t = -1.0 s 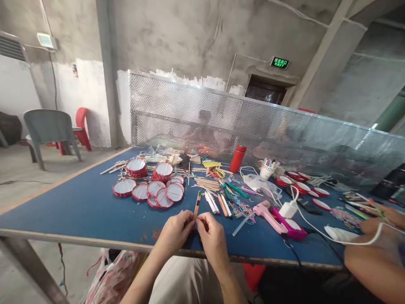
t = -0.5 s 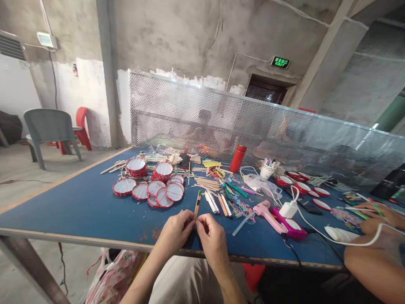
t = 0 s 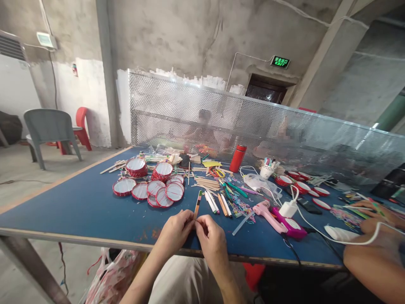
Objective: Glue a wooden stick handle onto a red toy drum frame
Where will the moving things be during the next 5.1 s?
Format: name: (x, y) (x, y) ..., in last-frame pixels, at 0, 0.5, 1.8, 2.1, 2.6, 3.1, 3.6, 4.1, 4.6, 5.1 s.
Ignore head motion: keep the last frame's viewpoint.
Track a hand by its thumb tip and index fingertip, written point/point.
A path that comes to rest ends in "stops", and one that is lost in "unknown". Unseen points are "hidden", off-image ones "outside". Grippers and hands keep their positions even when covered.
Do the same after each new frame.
wooden stick with colored bands: (197, 206) (198, 206) (202, 208) (201, 208) (201, 208) (207, 208) (205, 208) (202, 205) (200, 204) (198, 203)
left hand: (192, 220)/(189, 226) (192, 220)/(190, 227) (194, 224)/(196, 229) (195, 223)/(194, 229) (194, 223)/(194, 228) (196, 228)/(197, 232) (196, 224)/(195, 232) (196, 222)/(195, 230) (196, 219)/(199, 227) (197, 221)/(196, 232)
right hand: (198, 222)/(195, 227) (198, 222)/(195, 226) (200, 217)/(198, 225) (200, 219)/(197, 225) (199, 220)/(197, 226) (205, 216)/(202, 224) (202, 217)/(199, 224) (199, 216)/(196, 222) (198, 214)/(195, 219) (196, 212)/(197, 218)

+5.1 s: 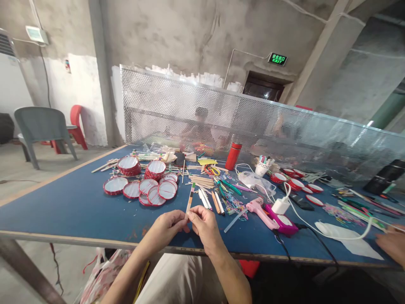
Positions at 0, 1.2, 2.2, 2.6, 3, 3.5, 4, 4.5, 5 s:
pink hot glue gun: (258, 209) (257, 207) (258, 200) (229, 213) (215, 219) (207, 226) (230, 222) (203, 213) (209, 216)
left hand: (188, 219)/(187, 230) (187, 219)/(184, 229) (186, 219)/(186, 228) (184, 217)/(185, 226) (184, 216)/(184, 226) (184, 216)/(183, 226) (183, 216)/(184, 225) (183, 216)/(186, 224) (184, 210)/(183, 219)
right hand: (187, 210)/(188, 216) (259, 210)/(260, 209) (260, 208)/(260, 193) (228, 213)/(228, 206) (209, 223)/(219, 209) (203, 230)/(210, 222) (217, 224)/(221, 232) (194, 217)/(198, 225) (203, 220)/(201, 231)

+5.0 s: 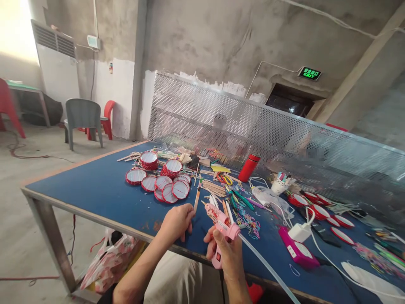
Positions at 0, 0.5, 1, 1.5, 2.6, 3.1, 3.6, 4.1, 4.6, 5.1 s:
right hand: (215, 227)/(209, 238) (210, 231)/(209, 237) (207, 233)/(207, 239) (206, 234)/(209, 245) (206, 232)/(209, 245) (206, 231)/(209, 247) stops

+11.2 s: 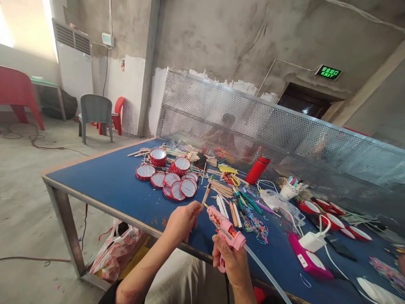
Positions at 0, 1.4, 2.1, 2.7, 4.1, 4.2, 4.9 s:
right hand: (214, 233)/(216, 256) (212, 234)/(217, 255) (213, 234)/(214, 243) (218, 236)/(217, 255) stops

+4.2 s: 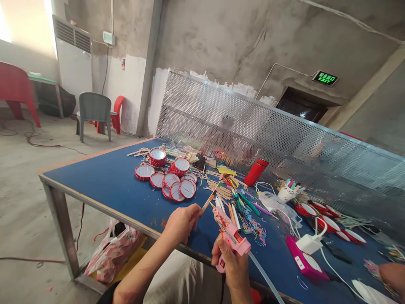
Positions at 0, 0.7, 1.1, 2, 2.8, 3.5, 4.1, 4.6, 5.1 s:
wooden stick with colored bands: (209, 198) (208, 198) (207, 197) (206, 195) (205, 195) stops
pink hot glue gun: (230, 232) (229, 231) (228, 230) (226, 229) stops

